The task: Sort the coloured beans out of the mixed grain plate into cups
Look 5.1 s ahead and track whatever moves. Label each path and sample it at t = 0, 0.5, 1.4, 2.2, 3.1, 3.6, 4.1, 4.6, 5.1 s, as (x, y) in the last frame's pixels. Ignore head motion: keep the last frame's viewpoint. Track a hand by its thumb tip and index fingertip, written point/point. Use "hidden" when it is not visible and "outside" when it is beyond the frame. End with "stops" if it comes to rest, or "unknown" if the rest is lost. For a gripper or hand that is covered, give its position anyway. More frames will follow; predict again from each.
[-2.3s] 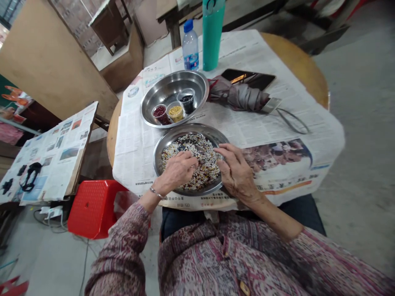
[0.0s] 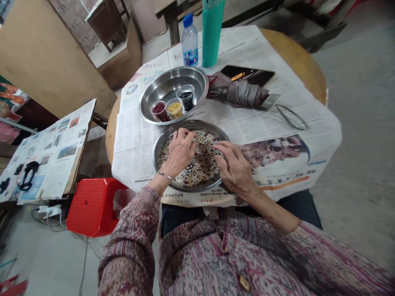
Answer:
small red bean: hidden hidden hidden hidden hidden (177, 160) (167, 132) (158, 110) (153, 111)
left hand: (196, 143)/(199, 137) (187, 163)/(189, 161) (161, 149)/(160, 142) stops
right hand: (216, 157)/(210, 146) (217, 157)/(211, 146) (190, 182)/(187, 183) (170, 149)/(171, 143) (183, 164)/(180, 165) (181, 161)/(178, 165) unknown

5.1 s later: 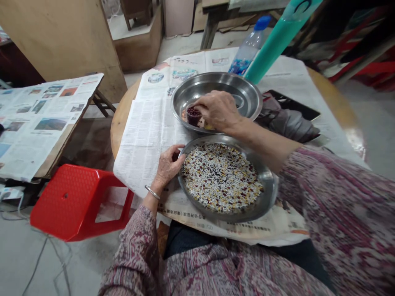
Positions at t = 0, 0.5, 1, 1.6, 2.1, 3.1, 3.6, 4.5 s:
right hand: (194, 107)/(193, 110) (206, 183)/(204, 187) (191, 171)/(189, 162) (217, 158)/(212, 156) (233, 184)/(231, 191) (204, 184)/(198, 183) (222, 161)/(217, 159) (221, 168)/(210, 168)

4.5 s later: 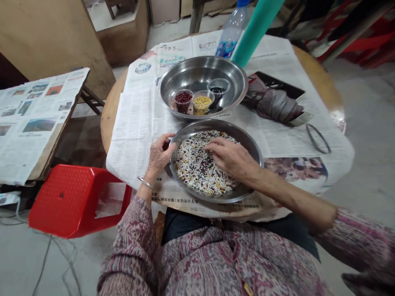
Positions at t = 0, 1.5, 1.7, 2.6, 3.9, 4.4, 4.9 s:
small yellow bean: (206, 149) (199, 101) (198, 102) hidden hidden hidden hidden
right hand: (210, 154)/(200, 155) (201, 103)/(197, 103) (199, 102)/(198, 102) (208, 168)/(208, 173) (231, 161)/(223, 155) (196, 181)/(187, 180) (207, 143)/(200, 139)

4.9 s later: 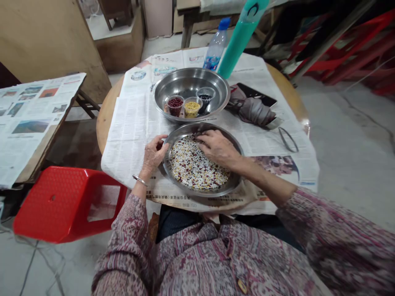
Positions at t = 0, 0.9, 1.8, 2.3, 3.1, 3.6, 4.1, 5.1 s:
left hand: (167, 145)/(168, 138) (167, 145)/(169, 138) (167, 145)/(169, 138) (167, 144)/(168, 137) (189, 157)/(194, 151) (191, 175)/(199, 173) (198, 178)/(204, 180) (209, 169)/(212, 168)
right hand: (197, 144)/(192, 141) (216, 178)/(216, 184) (210, 165)/(205, 170) (198, 167)/(195, 170) (199, 156)/(193, 151) (204, 174)/(197, 172) (218, 166)/(214, 167) (228, 167)/(223, 158)

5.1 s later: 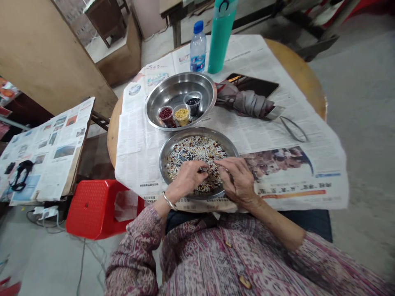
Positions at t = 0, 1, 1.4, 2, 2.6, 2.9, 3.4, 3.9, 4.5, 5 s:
left hand: (207, 172)/(210, 171) (197, 172)/(189, 161) (206, 161)/(210, 160) (214, 162)/(206, 144) (186, 161)/(184, 152) (203, 163)/(204, 160) (218, 148)/(211, 141) (197, 176)/(200, 176) (194, 175)/(201, 166) (199, 169)/(189, 151)
right hand: (221, 171)/(213, 164) (223, 169)/(217, 162) (223, 169)/(217, 163) (224, 168)/(217, 162) (222, 168)/(217, 161) (223, 168)/(217, 161) (235, 167)/(227, 154) (233, 162)/(227, 150) (230, 162)/(223, 152) (230, 161)/(223, 151)

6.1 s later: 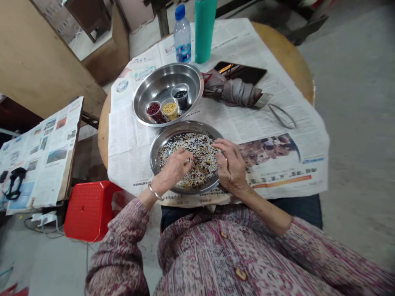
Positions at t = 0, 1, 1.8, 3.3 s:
left hand: (190, 162)/(194, 160) (167, 165)/(172, 167) (168, 166)/(170, 169) (155, 155)/(155, 149)
right hand: (217, 154)/(210, 146) (216, 155)/(208, 148) (215, 155)/(206, 152) (175, 172)/(173, 175)

